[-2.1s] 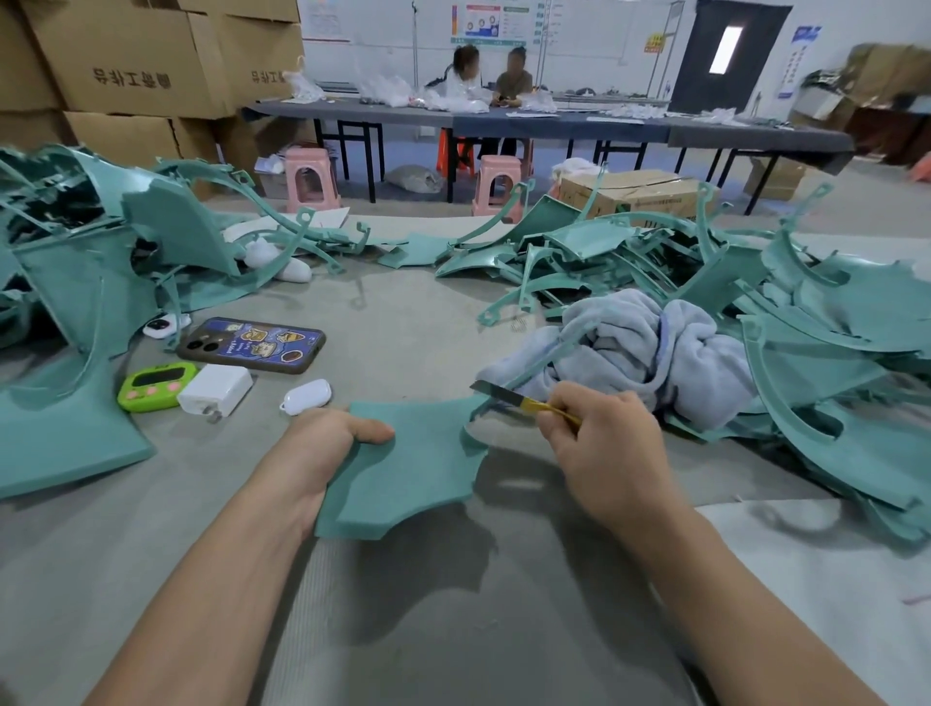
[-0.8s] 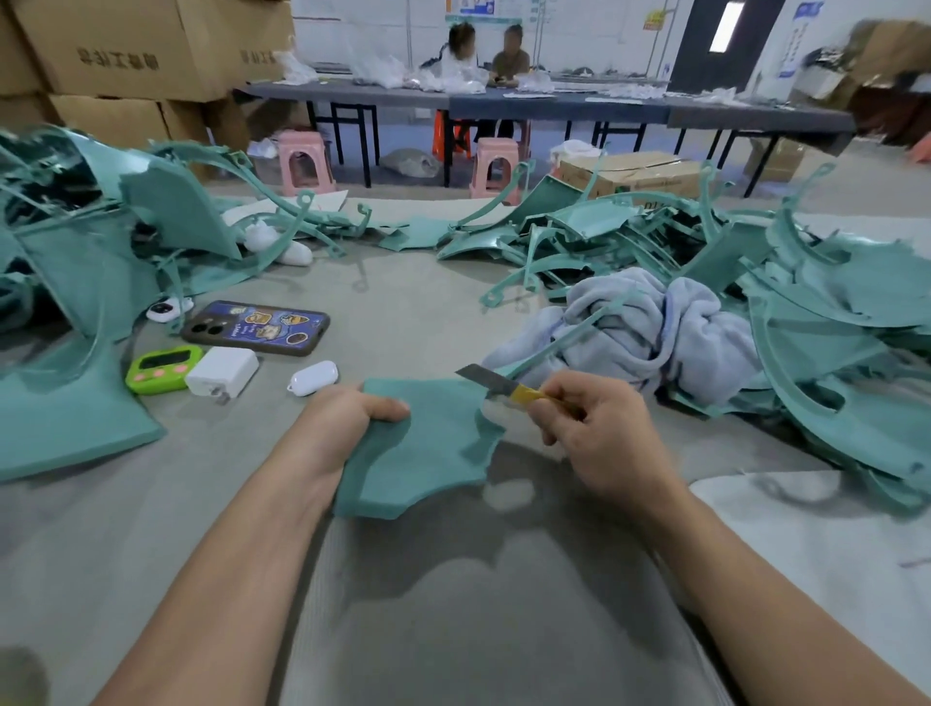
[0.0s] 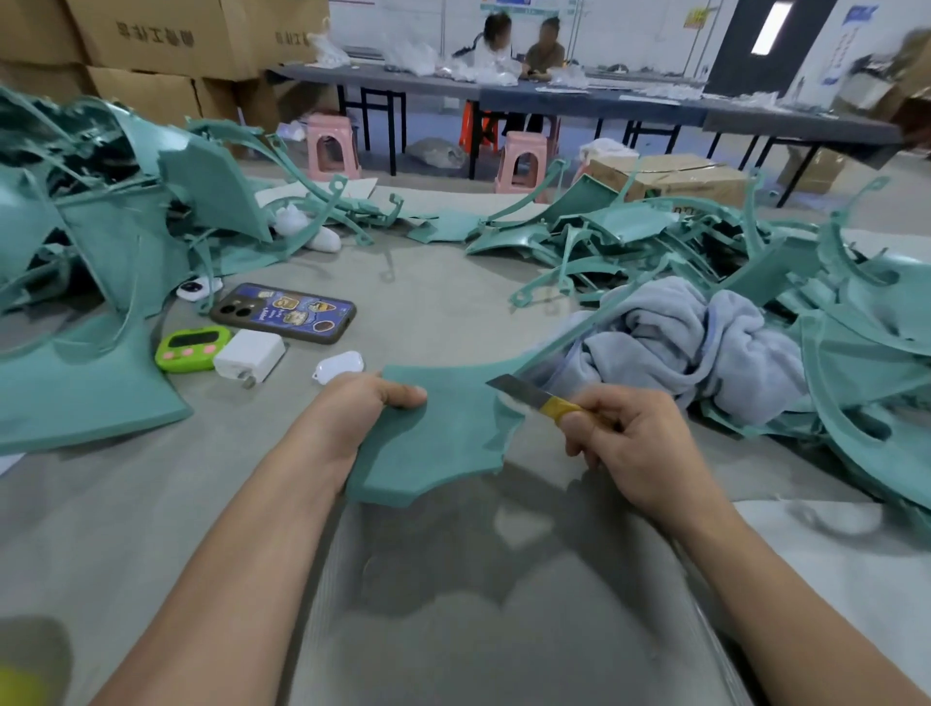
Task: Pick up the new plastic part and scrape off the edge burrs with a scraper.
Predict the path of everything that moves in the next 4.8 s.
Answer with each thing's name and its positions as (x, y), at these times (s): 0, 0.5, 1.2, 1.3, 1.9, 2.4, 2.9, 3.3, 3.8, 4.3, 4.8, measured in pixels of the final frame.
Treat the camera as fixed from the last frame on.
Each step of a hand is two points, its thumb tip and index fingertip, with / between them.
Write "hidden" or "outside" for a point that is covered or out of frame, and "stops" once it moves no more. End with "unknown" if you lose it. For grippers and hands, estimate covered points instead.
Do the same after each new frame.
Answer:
teal plastic part with curved arm: (441, 422) (447, 440) (431, 411) (430, 411) (444, 389) (455, 375) (456, 382) (503, 399) (446, 380) (431, 364) (437, 377)
yellow-handled scraper blade: (550, 405) (542, 429) (548, 402) (557, 393) (551, 380) (507, 408) (554, 375) (545, 382) (569, 372) (506, 433) (536, 403)
left hand: (421, 405)/(435, 398) (430, 419)/(443, 409) (412, 401)/(413, 405) (411, 401)/(401, 390) (416, 387)/(427, 387) (427, 382)/(437, 382) (421, 374)/(427, 371) (465, 393)/(457, 357) (404, 361)/(424, 371) (397, 357)/(410, 368) (402, 366)/(418, 374)
right hand: (562, 417)/(569, 435) (555, 435)/(546, 432) (557, 410)/(557, 426) (567, 405)/(566, 420) (563, 396)/(564, 422) (518, 419)/(524, 451) (558, 392)/(557, 422) (535, 405)/(530, 413) (570, 390)/(555, 393) (509, 442)/(503, 430) (537, 417)/(532, 429)

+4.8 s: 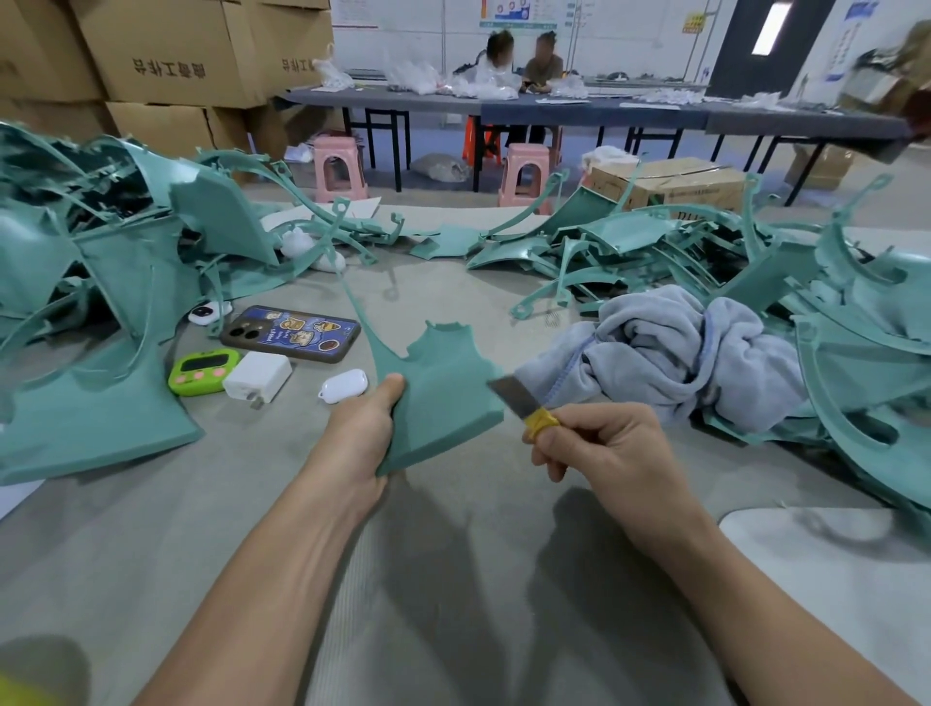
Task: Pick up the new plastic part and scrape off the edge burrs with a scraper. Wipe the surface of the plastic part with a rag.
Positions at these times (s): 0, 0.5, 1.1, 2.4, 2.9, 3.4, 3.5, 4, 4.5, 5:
teal plastic part with curved arm: (439, 392) (436, 398) (507, 378) (432, 362) (446, 348) (422, 367) (427, 363) (451, 372) (440, 397) (478, 421)
yellow-handled scraper blade: (534, 416) (538, 420) (513, 491) stops
light blue-gray rag: (671, 357) (671, 357) (671, 357) (641, 402) (636, 405) (651, 399) (654, 402) (670, 386) (620, 381) (655, 381)
left hand: (405, 382)/(420, 389) (397, 376)/(413, 383) (429, 373)/(456, 373) (447, 404)/(441, 319) (426, 413)/(413, 416) (433, 422)/(418, 419) (434, 421)/(426, 421) (438, 422)/(476, 358) (410, 383)/(412, 380) (467, 370)/(455, 340)
right hand: (536, 430)/(532, 442) (541, 434)/(542, 460) (539, 412)/(522, 419) (475, 345)/(499, 365) (445, 458)/(411, 347) (470, 354)/(466, 285) (480, 338)/(482, 279) (554, 282)/(550, 294) (634, 321)/(634, 339) (548, 368)/(514, 367)

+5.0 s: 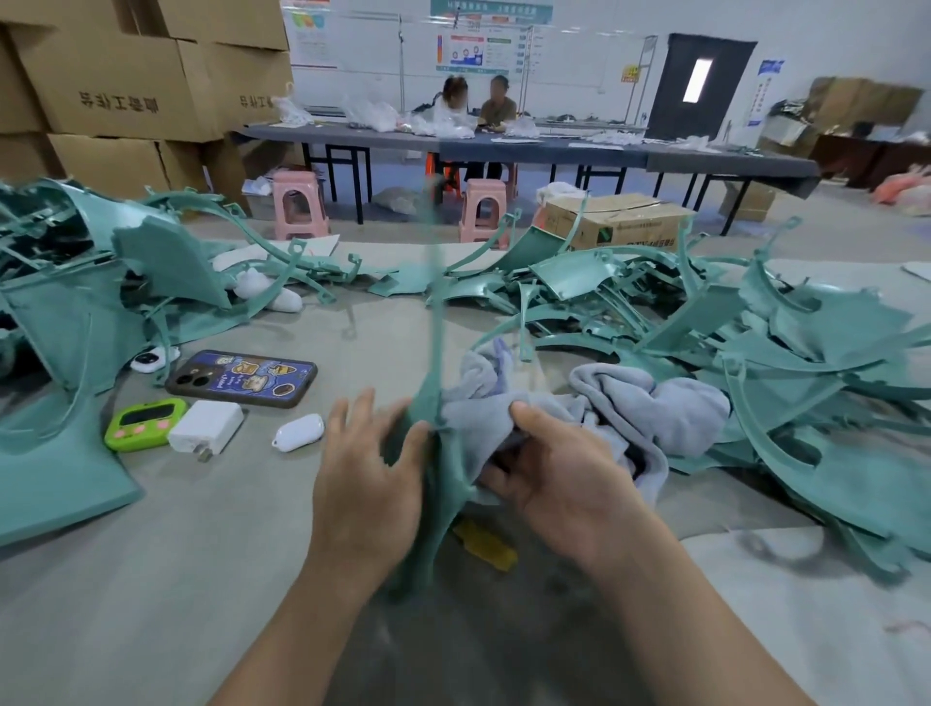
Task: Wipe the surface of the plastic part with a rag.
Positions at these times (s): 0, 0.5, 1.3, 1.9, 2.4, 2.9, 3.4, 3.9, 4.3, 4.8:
teal plastic part with curved arm: (436, 466) (338, 459) (434, 474) (436, 415) (400, 422) (370, 402) (412, 426) (381, 444) (370, 443) (411, 425)
light blue-gray rag: (604, 419) (565, 441) (601, 429) (600, 416) (595, 422) (590, 429) (607, 428) (596, 433) (601, 435) (606, 443)
left hand: (424, 416)/(412, 384) (327, 424)/(370, 447) (479, 474)/(486, 457) (482, 454)/(469, 410) (406, 480)/(406, 398) (378, 446)/(369, 387) (405, 479)/(410, 416) (366, 513)/(384, 423) (347, 498)/(374, 435) (412, 472)/(411, 409)
right hand: (504, 410)/(471, 410) (400, 485)/(385, 448) (490, 414)/(486, 416) (527, 396)/(529, 383) (535, 398)/(522, 397) (567, 383)/(554, 397) (521, 412)/(514, 422) (541, 405)/(528, 404) (562, 410)/(555, 419) (504, 418)/(499, 433)

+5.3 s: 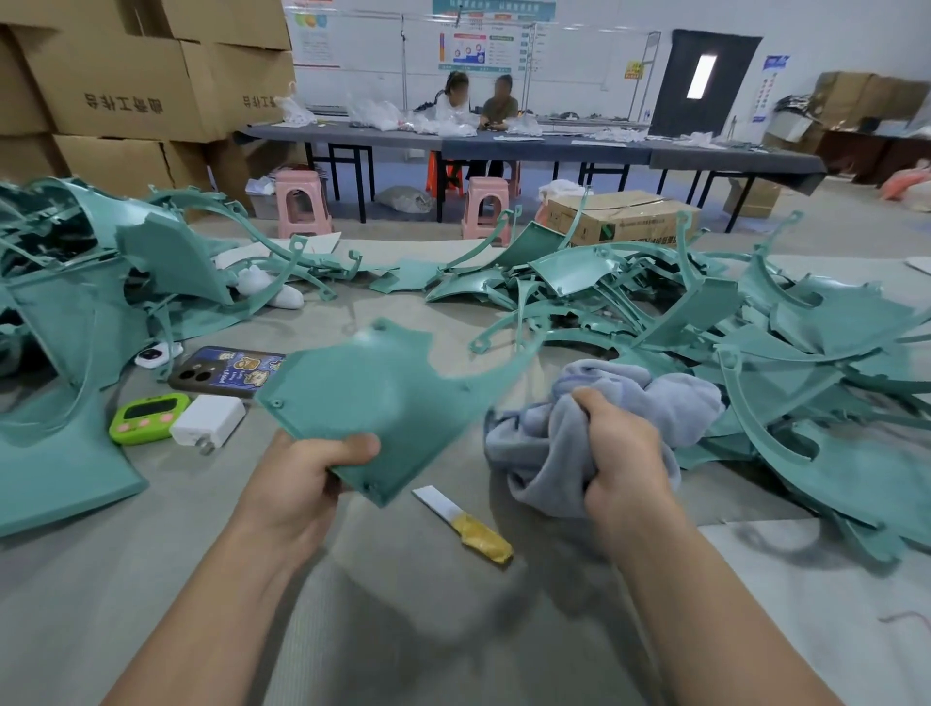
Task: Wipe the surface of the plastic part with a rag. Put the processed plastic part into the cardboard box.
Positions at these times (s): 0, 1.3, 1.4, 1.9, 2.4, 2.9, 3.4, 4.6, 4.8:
teal plastic part with curved arm: (374, 403) (481, 450) (476, 451) (524, 459) outside hidden hidden hidden hidden
light blue-gray rag: (589, 432) (635, 432) stops
left hand: (383, 452)/(378, 387) (425, 426)/(442, 412) (424, 428)/(438, 414) (456, 452)/(470, 446) outside unknown
right hand: (565, 393)/(564, 402) (504, 409)/(497, 412) (493, 428)/(481, 418) (552, 434)/(536, 415) outside outside outside (516, 338)/(529, 333) (504, 336)/(505, 353)

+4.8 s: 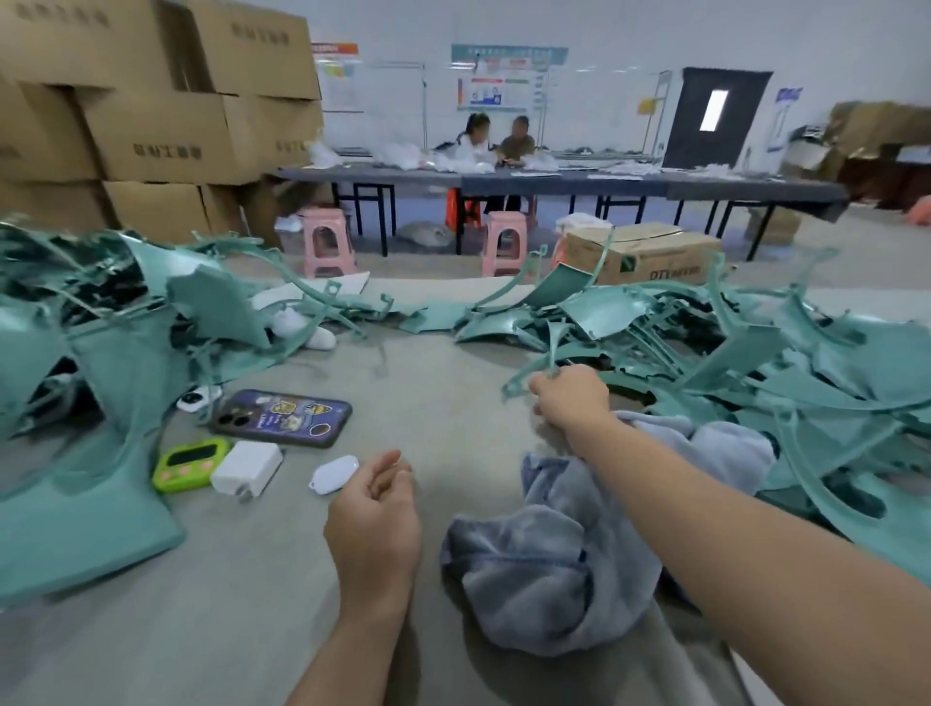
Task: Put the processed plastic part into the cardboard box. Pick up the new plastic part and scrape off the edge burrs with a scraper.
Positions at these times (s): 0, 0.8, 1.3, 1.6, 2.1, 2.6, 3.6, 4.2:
yellow-handled scraper blade: hidden hidden hidden hidden hidden (511, 590) (582, 459) (612, 436)
light blue-gray rag: (582, 546) (582, 546) (582, 546) (582, 546) (582, 546) (660, 480) (759, 552) (759, 552)
teal plastic part with curved arm: hidden (472, 406) (478, 400) (483, 381) (430, 351) (432, 359) (506, 467) (555, 444)
left hand: (401, 470)/(400, 455) (473, 469)/(474, 437) (462, 464)/(470, 437) (475, 472)/(480, 433) (393, 451)/(407, 438) (375, 446)/(375, 474) (366, 489)/(352, 517) (444, 478)/(420, 422)
right hand: (537, 380)/(539, 398) (443, 554)/(470, 555) (527, 450)/(528, 432) (533, 399)/(546, 405) (495, 494)/(505, 446) (739, 453)/(728, 377) (569, 485)/(576, 495) (598, 457)/(595, 468)

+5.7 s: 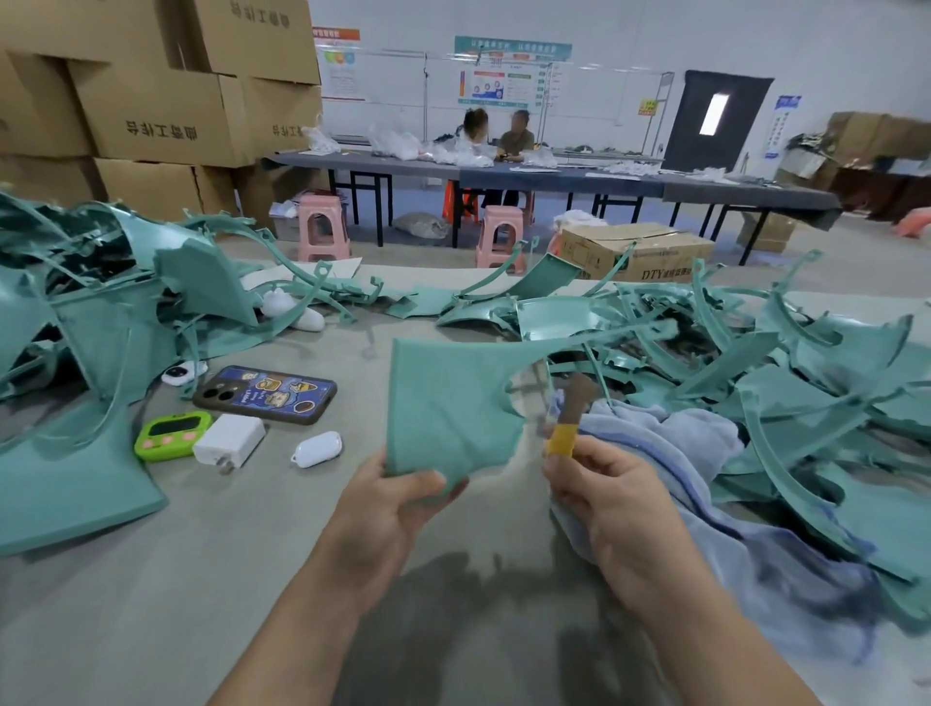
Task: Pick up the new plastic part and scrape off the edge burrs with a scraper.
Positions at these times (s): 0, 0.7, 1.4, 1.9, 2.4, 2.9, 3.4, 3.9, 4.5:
yellow-handled scraper blade: (567, 422) (539, 439) (535, 430) (541, 425) (599, 411) (610, 416) (620, 403) (549, 422) (613, 412)
teal plastic part with curved arm: (454, 405) (447, 388) (474, 441) (472, 438) (453, 432) (440, 431) (435, 423) (447, 482) (450, 496)
left hand: (453, 490)/(461, 441) (408, 447)/(414, 433) (423, 485)/(456, 443) (420, 478)/(457, 435) (391, 477)/(423, 434) (377, 481)/(405, 479) (407, 467)/(400, 493) (421, 476)/(433, 454) (428, 489)/(444, 473)
right hand: (536, 466)/(533, 458) (528, 469)/(525, 458) (548, 458)/(549, 470) (551, 457)/(555, 480) (605, 434)/(599, 464) (618, 435)/(625, 478) (627, 440)/(620, 459) (576, 445)/(569, 457) (630, 430)/(615, 452)

